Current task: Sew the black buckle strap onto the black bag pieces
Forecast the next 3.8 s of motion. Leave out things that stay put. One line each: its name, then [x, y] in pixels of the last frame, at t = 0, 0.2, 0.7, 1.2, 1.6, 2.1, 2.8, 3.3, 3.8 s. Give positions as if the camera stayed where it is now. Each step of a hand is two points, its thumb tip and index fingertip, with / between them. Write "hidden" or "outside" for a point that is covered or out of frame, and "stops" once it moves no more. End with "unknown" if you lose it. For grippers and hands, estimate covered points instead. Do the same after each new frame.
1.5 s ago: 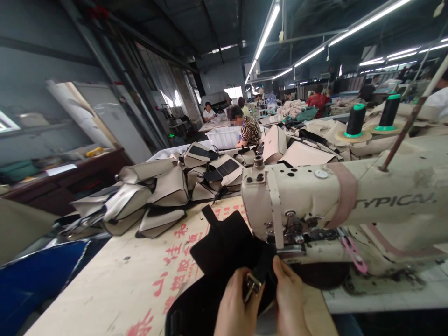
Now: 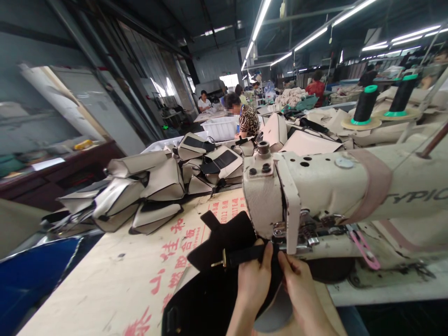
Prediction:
black strap with gold buckle: [242, 256] [244, 255] [243, 250] [244, 254] [247, 252] [247, 252] [246, 245] stops
right hand: [278, 253]/[275, 269] [280, 254]/[276, 268] [278, 252]/[274, 265] [279, 255]/[274, 265] [279, 252]/[277, 267] [279, 251]/[277, 268] [320, 253]/[321, 257] unknown

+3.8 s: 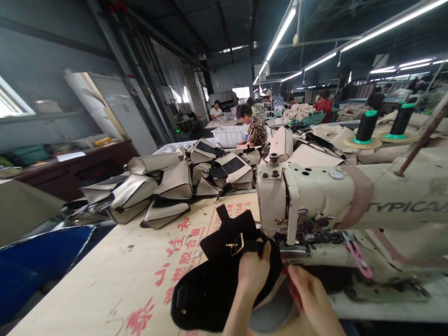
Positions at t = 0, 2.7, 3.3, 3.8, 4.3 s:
black and beige bag: [224, 271] [225, 253] [217, 249] [187, 260] [167, 256]
black strap with gold buckle: [249, 245] [250, 226] [212, 223] [199, 259] [184, 243]
left hand: [266, 244]/[270, 246] [264, 238]/[263, 247] [232, 223]/[231, 240] [235, 248]/[227, 234] [211, 242]/[209, 230]

